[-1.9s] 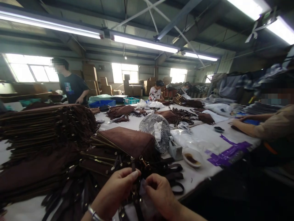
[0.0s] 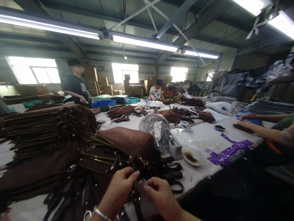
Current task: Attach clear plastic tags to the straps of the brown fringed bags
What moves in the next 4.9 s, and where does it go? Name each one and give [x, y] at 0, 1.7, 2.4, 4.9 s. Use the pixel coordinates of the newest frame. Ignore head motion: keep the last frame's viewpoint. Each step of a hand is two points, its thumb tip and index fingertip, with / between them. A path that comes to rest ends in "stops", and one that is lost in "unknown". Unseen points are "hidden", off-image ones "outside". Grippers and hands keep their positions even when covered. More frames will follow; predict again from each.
small translucent plastic wrap: [142, 187] [126, 169] [124, 164] hidden
left hand: [140, 171]/[138, 181] [125, 169]/[126, 173] [126, 159]/[129, 166] unknown
right hand: [143, 186]/[143, 191] [130, 166]/[129, 173] [130, 163]/[130, 164] [176, 137]/[177, 138]

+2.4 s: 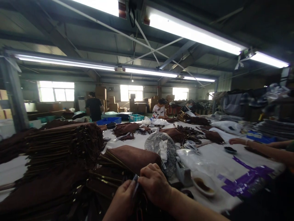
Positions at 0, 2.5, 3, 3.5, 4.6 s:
small translucent plastic wrap: [135, 184] hidden hidden [138, 183] [138, 190]
right hand: [140, 183]/[140, 184] [184, 157]/[185, 159] [191, 169]/[191, 170] unknown

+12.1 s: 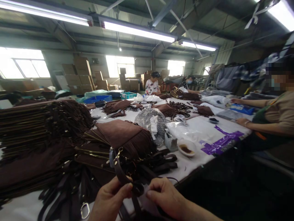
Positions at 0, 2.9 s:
long translucent plastic wrap: [148, 204] [120, 163]
brown bag strap with metal clasp: [122, 174] [114, 156]
left hand: [132, 183]/[132, 180] [114, 156]/[111, 150]
right hand: [149, 195]/[148, 200] [120, 152]/[117, 154]

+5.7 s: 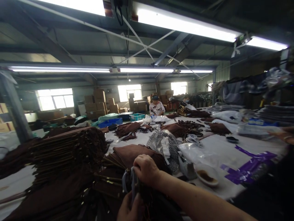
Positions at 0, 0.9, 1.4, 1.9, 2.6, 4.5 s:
long translucent plastic wrap: [134, 184] [133, 191] [137, 190] [143, 193] [142, 197] [132, 192]
brown bag strap with metal clasp: [134, 195] [132, 202] [137, 205] [146, 207] [145, 204] [135, 204]
right hand: [135, 169]/[135, 169] [137, 178]/[134, 177] [139, 175]/[138, 178] outside outside outside

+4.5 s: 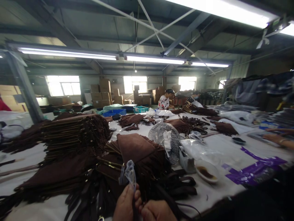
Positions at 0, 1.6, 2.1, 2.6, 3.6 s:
long translucent plastic wrap: [131, 177] hidden hidden [130, 180] [126, 183]
brown bag strap with metal clasp: [133, 187] hidden hidden [129, 190] [123, 200]

